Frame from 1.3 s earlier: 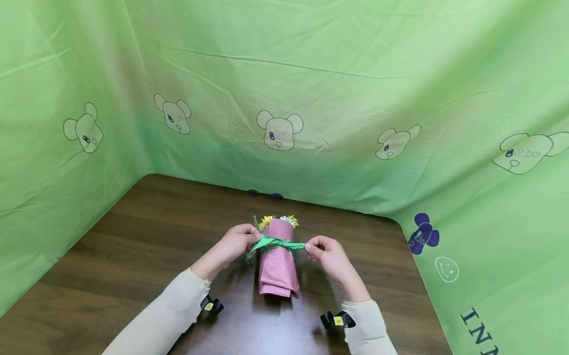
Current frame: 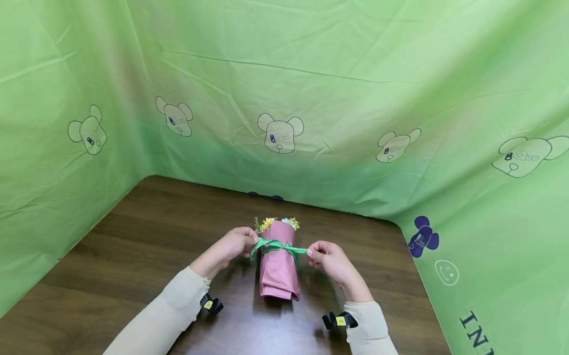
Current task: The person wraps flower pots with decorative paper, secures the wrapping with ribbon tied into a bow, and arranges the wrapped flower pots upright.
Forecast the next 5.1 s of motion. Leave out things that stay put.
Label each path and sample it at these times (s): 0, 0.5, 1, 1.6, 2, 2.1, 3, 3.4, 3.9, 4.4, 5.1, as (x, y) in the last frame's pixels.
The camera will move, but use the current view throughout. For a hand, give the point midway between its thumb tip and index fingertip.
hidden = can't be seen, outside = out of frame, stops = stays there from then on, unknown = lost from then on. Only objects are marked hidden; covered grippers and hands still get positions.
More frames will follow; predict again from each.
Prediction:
flower pot wrapped in pink paper: (279, 259) (279, 259) (279, 259) (279, 259) (279, 259) (279, 259) (277, 258) (279, 256) (282, 240) (283, 233) (279, 239)
green satin ribbon: (279, 247) (279, 246) (280, 246) (280, 247) (279, 247) (280, 247) (280, 247) (280, 246) (283, 245) (281, 256) (277, 264)
left hand: (262, 243) (261, 244) (263, 244) (263, 247) (259, 249) (260, 254) (274, 257) (274, 255) (277, 244) stops
right hand: (314, 256) (314, 256) (314, 254) (310, 255) (310, 255) (308, 256) (291, 264) (293, 261) (298, 246) (297, 246) (295, 249)

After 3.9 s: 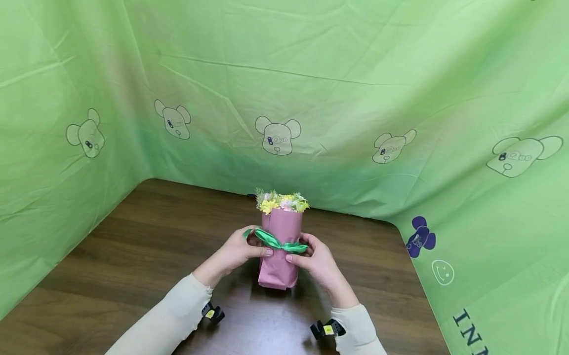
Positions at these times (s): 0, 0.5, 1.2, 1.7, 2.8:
green satin ribbon: (281, 246) (279, 257) (276, 265) stops
right hand: (297, 247) (295, 247) (293, 250) (290, 254) (290, 259)

